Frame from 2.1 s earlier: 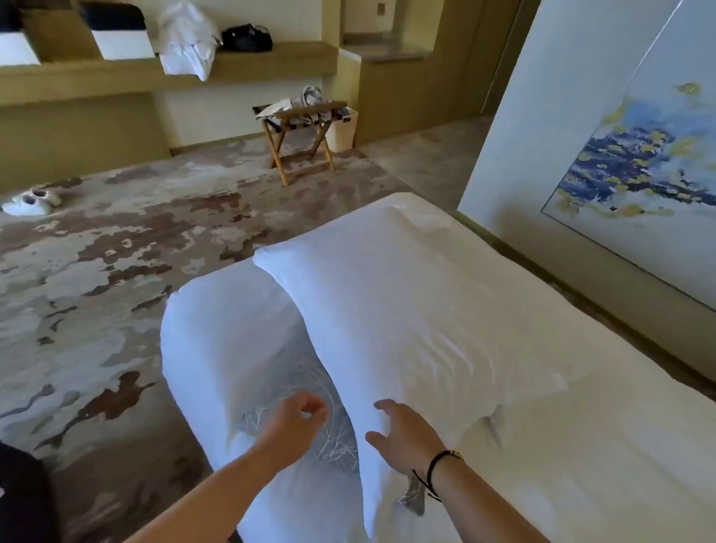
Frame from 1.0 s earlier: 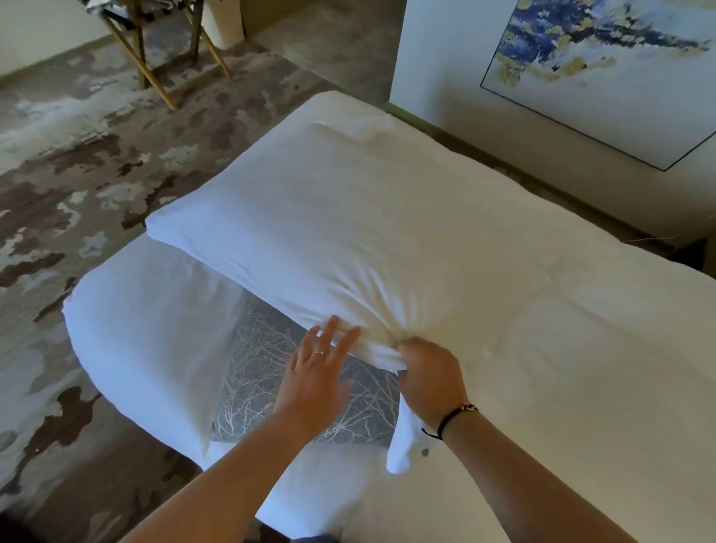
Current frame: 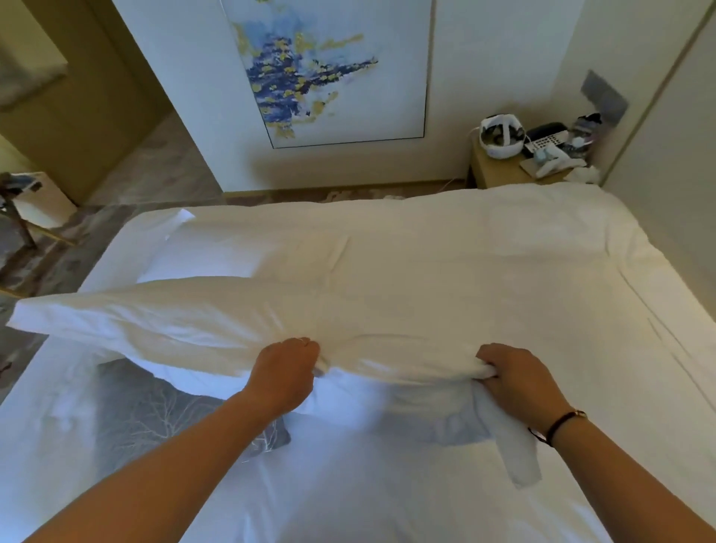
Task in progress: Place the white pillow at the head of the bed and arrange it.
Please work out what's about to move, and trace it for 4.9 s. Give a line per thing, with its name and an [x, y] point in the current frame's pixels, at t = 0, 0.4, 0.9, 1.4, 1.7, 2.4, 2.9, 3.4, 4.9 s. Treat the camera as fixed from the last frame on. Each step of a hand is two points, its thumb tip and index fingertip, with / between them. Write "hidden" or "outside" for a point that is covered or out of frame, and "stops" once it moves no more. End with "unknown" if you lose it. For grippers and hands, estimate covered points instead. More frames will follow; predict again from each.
large white pillow: [285, 347] [382, 378] [490, 419] [460, 432] [465, 433] [499, 427] [591, 433] [705, 407] outside
left hand: [304, 365]/[312, 362] [440, 307]/[419, 316] [524, 396]/[517, 382] [488, 387]/[551, 405] [536, 395]/[565, 406] [573, 313]/[563, 312] [587, 344]/[569, 341] [622, 322]/[607, 315] outside
right hand: [489, 378]/[493, 382] [577, 239]/[564, 235] [524, 383]/[534, 371] [462, 447]/[528, 426] [434, 483]/[514, 477] [607, 461]/[621, 497] outside outside outside

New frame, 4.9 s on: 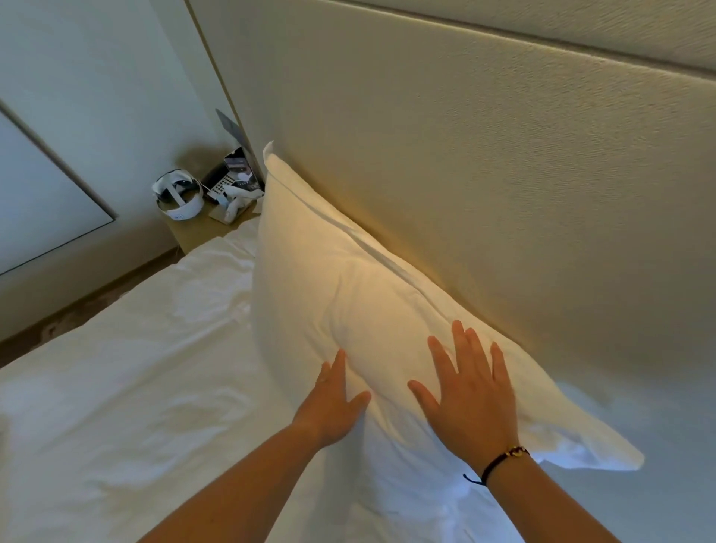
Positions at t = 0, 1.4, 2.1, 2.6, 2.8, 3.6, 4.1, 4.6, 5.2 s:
large white pillow: [380, 341] hidden hidden hidden [397, 320] stops
left hand: [370, 388]/[340, 348] outside outside outside outside outside outside outside outside
right hand: [417, 380]/[438, 346] outside outside outside outside outside outside outside outside

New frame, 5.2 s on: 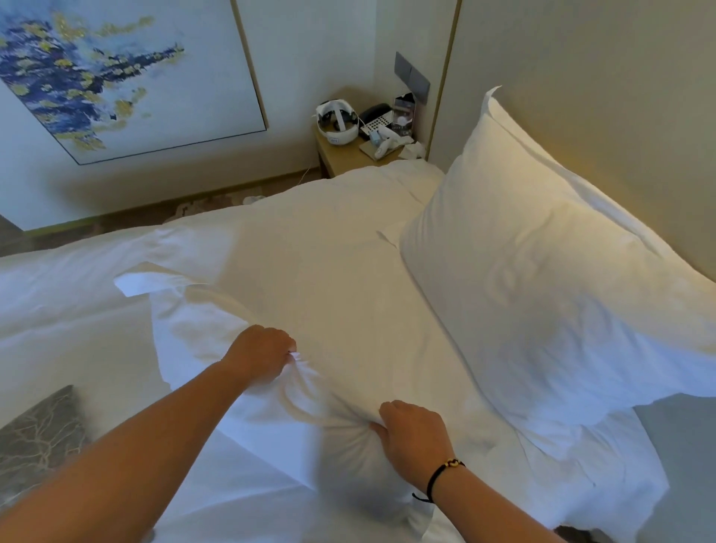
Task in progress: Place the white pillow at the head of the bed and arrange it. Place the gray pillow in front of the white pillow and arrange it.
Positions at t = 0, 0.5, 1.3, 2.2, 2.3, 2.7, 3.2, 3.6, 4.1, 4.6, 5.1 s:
smaller white pillow: [302, 403] [377, 338] [424, 335] [441, 304] stops
gray branch-patterned pillow: [39, 448] [39, 448] [39, 448] [39, 448] outside outside [149, 523] [220, 401] [411, 334] [406, 337] [403, 328]
left hand: [289, 351]/[283, 358] [404, 255]/[398, 261] [439, 356]/[432, 329] outside/[98, 542] outside outside [237, 495]/[234, 491] [301, 439]/[224, 389] [450, 353]/[413, 327] [468, 334]/[408, 320] [530, 334]/[515, 302]
right hand: [373, 417]/[390, 426] [486, 354]/[516, 379] [495, 350]/[510, 327] [194, 513]/[191, 495] [191, 518]/[190, 501] [161, 510]/[178, 484] [230, 461]/[234, 465] [253, 389]/[285, 405] [498, 344]/[520, 371] [494, 345]/[508, 363] [521, 372]/[526, 382]

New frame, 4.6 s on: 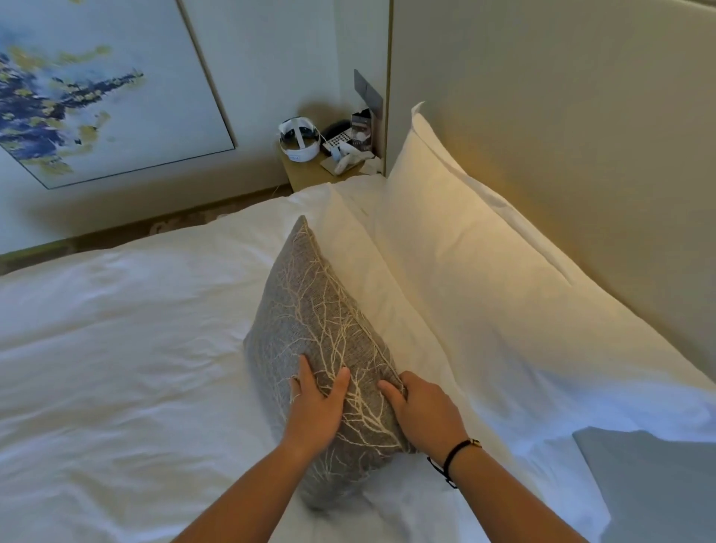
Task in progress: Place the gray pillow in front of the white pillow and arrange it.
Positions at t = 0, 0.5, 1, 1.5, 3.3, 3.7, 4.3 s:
large white pillow: [515, 297] [515, 297] [515, 297] [499, 277] [485, 291] [479, 273] [532, 292]
gray branch-patterned pillow: [324, 364] [310, 359] [313, 318] stops
left hand: [348, 368]/[304, 351] [399, 371]/[396, 334] [432, 336]/[436, 314] [546, 277]/[532, 264] unknown
right hand: [379, 379]/[398, 398] [392, 411]/[407, 420] [540, 335]/[541, 317] [564, 285]/[564, 279] [558, 292]/[569, 305] [583, 271]/[585, 289] outside

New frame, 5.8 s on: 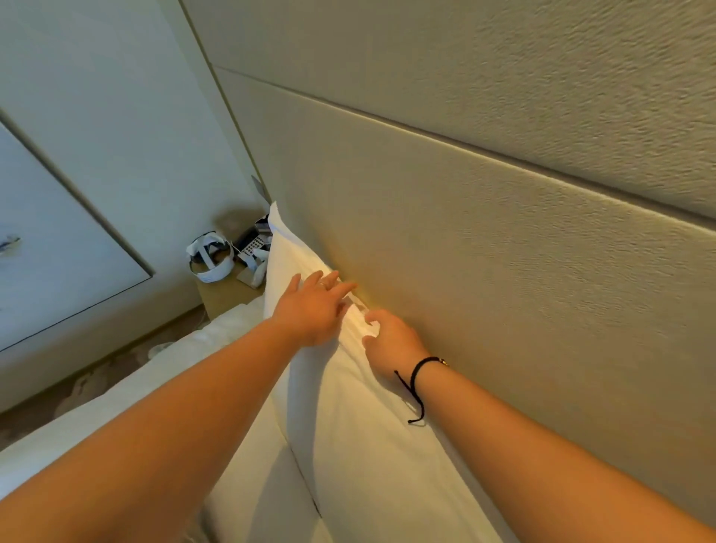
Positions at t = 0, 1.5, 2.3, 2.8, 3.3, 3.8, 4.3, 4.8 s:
large white pillow: [352, 409] [352, 393] [380, 449] [407, 486] stops
smaller white pillow: [252, 481] [252, 481] [252, 481] outside outside outside outside outside
left hand: [347, 299]/[353, 280] [306, 301]/[312, 295] [258, 347]/[267, 333] [256, 482]/[260, 483] [229, 475]/[247, 460] outside outside [316, 537]/[313, 532]
right hand: [367, 337]/[364, 314] [367, 414]/[405, 411] [446, 457]/[430, 449] outside outside outside outside outside

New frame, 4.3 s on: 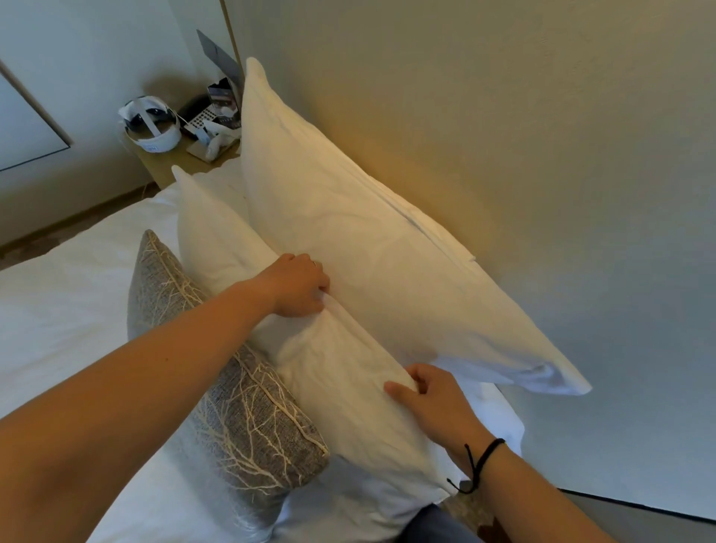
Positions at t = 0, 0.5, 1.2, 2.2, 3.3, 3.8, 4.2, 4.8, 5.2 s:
smaller white pillow: [313, 353] [311, 344] [281, 325] [261, 283] [282, 311] [273, 310] [239, 301] stops
gray branch-patterned pillow: [218, 392] [218, 392] [218, 392] [218, 392] [218, 392] [218, 392] [220, 398] [236, 382] [256, 353]
left hand: [323, 302]/[323, 297] [317, 288]/[313, 290] [275, 263]/[279, 264] [241, 194]/[239, 190] [234, 256]/[236, 261] [247, 229]/[242, 215] [168, 377]/[146, 371] [186, 363]/[179, 363] [213, 329]/[207, 331]
right hand: [385, 383]/[394, 387] [401, 395]/[423, 416] [291, 325]/[300, 306] [256, 309]/[277, 266] [317, 358]/[331, 373] [325, 342]/[345, 359] [207, 402]/[249, 334] [250, 339]/[276, 357] [270, 316]/[297, 334]

